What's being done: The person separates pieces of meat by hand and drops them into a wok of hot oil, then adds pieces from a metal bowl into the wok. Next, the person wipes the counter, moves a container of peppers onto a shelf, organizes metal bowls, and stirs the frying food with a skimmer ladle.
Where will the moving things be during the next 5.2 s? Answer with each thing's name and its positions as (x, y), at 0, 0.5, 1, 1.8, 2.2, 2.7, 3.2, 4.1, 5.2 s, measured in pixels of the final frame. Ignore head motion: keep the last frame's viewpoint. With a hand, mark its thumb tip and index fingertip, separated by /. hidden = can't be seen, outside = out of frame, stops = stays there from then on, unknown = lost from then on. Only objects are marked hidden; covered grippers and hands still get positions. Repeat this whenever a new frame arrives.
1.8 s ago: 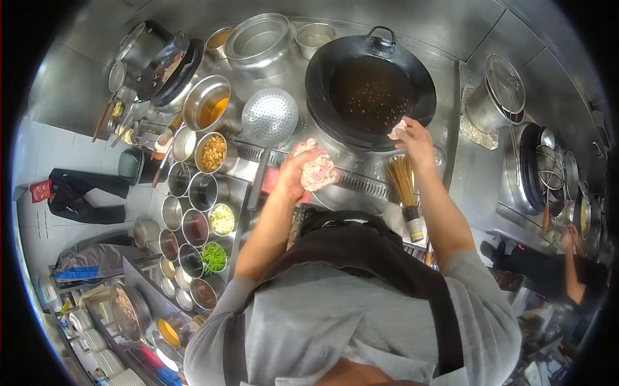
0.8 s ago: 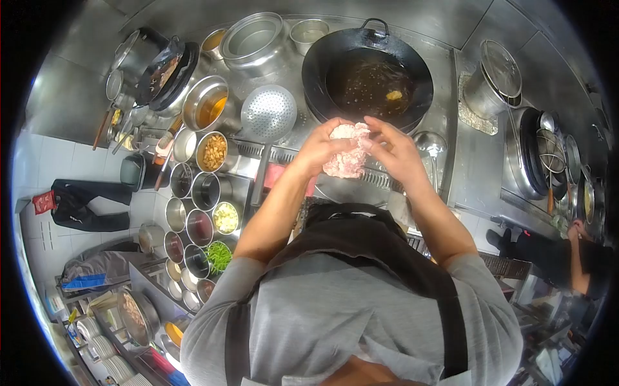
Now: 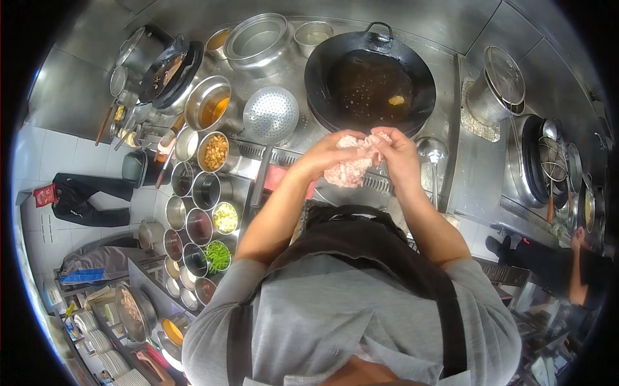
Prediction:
clump of raw meat: (352, 162) (349, 154) (331, 151) (307, 161) (305, 167) (336, 143) (338, 155) (333, 152) (333, 156)
small piece of meat: hidden hidden (405, 142) (384, 116) (365, 105) stops
small piece of meat: hidden hidden hidden hidden hidden hidden hidden (368, 143) (391, 150)
left hand: (363, 148)/(364, 137) (359, 143)/(360, 139) (333, 131)/(334, 125) (304, 140)/(306, 135) (298, 147)/(300, 141) (318, 124)/(327, 103) (340, 160)/(347, 128) (343, 144)/(345, 139) (339, 147)/(338, 139)
right hand: (375, 135)/(372, 130) (368, 147)/(369, 137) (392, 129)/(397, 132) (385, 117)/(385, 104) (404, 154)/(405, 141) (351, 164)/(355, 140) (351, 147)/(351, 137) (363, 142)/(362, 137) (393, 136)/(393, 144)

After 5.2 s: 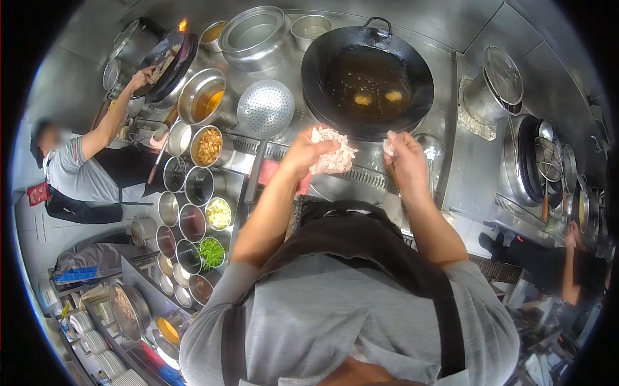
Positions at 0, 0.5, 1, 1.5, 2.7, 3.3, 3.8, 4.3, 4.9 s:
clump of raw meat: (331, 152) (302, 150) (295, 157) (287, 164) (299, 170) (360, 147) (368, 136) (349, 134) (344, 138)
small piece of meat: (389, 147) (396, 154) (413, 135) (391, 111) (378, 95) stops
left hand: (337, 142)/(337, 134) (304, 137)/(307, 130) (296, 142)/(299, 136) (284, 149)/(287, 140) (294, 158)/(302, 154) (364, 149)/(364, 128) (363, 129)/(362, 111) (345, 126)/(345, 109) (343, 134)/(346, 114)
right hand: (393, 132)/(392, 141) (394, 139)/(393, 136) (411, 126)/(408, 136) (395, 106)/(397, 100) (365, 166)/(367, 165) (373, 153)/(373, 156) (389, 144)/(383, 139) (359, 153)/(359, 145) (370, 143)/(370, 139)

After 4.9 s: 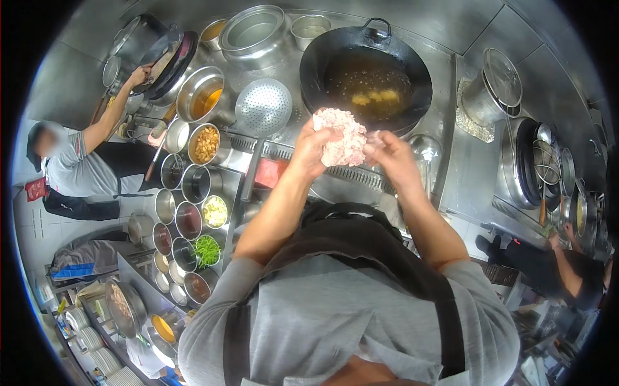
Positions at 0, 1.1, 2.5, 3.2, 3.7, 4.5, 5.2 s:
clump of raw meat: (340, 137) (333, 146) (282, 172) (360, 147) (352, 144) (292, 138) (290, 140)
small piece of meat: (373, 142) (402, 148) (373, 68) stops
small piece of meat: hidden hidden hidden hidden hidden (329, 135) (313, 138)
left hand: (340, 133)/(342, 113) (333, 141)/(338, 124) (277, 167)/(282, 153) (345, 135)/(343, 100) (361, 149)/(358, 131) (292, 139)/(298, 124) (296, 142)/(295, 133)
right hand: (366, 143)/(366, 139) (412, 126)/(406, 134) (420, 47)/(418, 40) (371, 158)/(369, 144) (367, 140)/(363, 132) (323, 132)/(322, 130) (305, 138)/(306, 139)

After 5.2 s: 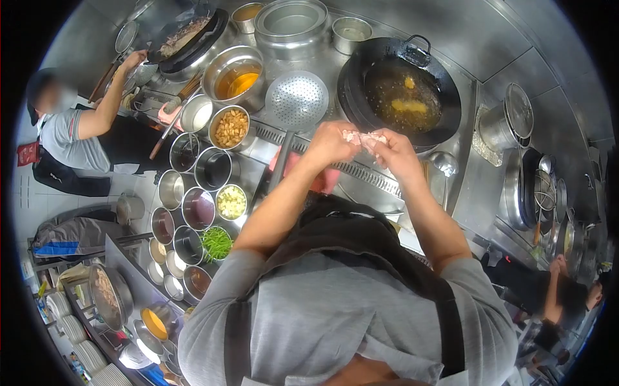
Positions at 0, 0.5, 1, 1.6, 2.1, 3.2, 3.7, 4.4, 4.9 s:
clump of raw meat: (351, 138) (359, 154) (357, 144) (361, 142) (351, 153) (319, 157) (348, 144) (347, 144) (340, 132)
small piece of meat: (373, 141) (383, 148) (392, 152) (391, 157) (409, 164) (392, 117) hidden hidden hidden
small piece of meat: hidden hidden hidden hidden hidden hidden hidden (373, 148) (393, 143)
left hand: (356, 142)/(355, 132) (369, 156)/(372, 146) (361, 147)/(363, 137) (366, 145)/(365, 136) (356, 150)/(360, 142) (318, 147)/(321, 138) (342, 141)/(352, 121) (354, 136)/(352, 123) (349, 122)/(346, 108)
right hand: (369, 140)/(368, 141) (382, 143)/(381, 141) (385, 154)/(384, 152) (384, 160)/(383, 162) (418, 144)/(412, 149) (413, 112)/(413, 107) (400, 153)/(401, 139) (362, 148)/(362, 145) (393, 133)/(396, 135)

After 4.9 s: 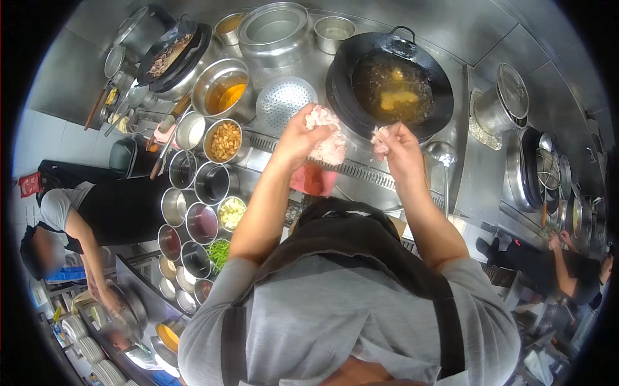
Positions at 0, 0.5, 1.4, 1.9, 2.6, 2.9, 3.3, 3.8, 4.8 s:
clump of raw meat: (326, 136) (315, 151) (303, 148) (340, 136) (353, 154) (348, 150) (324, 139) (323, 150) (295, 160)
small piece of meat: hidden hidden hidden hidden hidden (368, 141) (384, 136) (397, 142) (373, 88)
left hand: (333, 125)/(330, 111) (320, 140)/(317, 128) (297, 139)/(298, 126) (338, 132)/(340, 113) (358, 159)/(363, 139) (354, 145)/(351, 139) (335, 133)/(334, 126) (327, 140)/(325, 131) (298, 149)/(296, 139)
right hand: (380, 130)/(383, 132) (434, 138)/(428, 163) (439, 111)/(442, 102) (351, 154)/(354, 137) (358, 147)/(362, 147) (361, 144)/(363, 144) (386, 130)/(383, 132) (403, 126)/(402, 131) (388, 89)/(390, 78)

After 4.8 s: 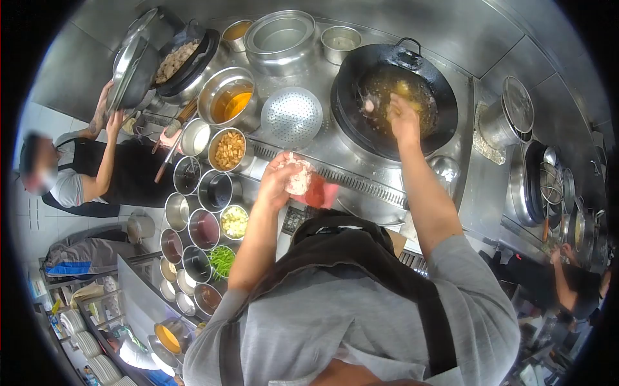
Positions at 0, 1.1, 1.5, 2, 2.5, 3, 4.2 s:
clump of raw meat: (295, 175) (340, 158) (333, 162) (329, 156) (346, 177) (342, 175) (312, 160)
left hand: (299, 165)/(297, 154) (338, 156)/(333, 134) (330, 156)/(329, 135) (331, 149)/(331, 134) (361, 172)/(363, 164) (354, 174)/(352, 167) (314, 149)/(318, 142)
right hand: (391, 104)/(394, 93) (355, 161)/(355, 159) (361, 155)/(358, 150) (366, 157)/(364, 156) (363, 154)/(363, 149) (357, 167)/(358, 167) (432, 145)/(434, 169)

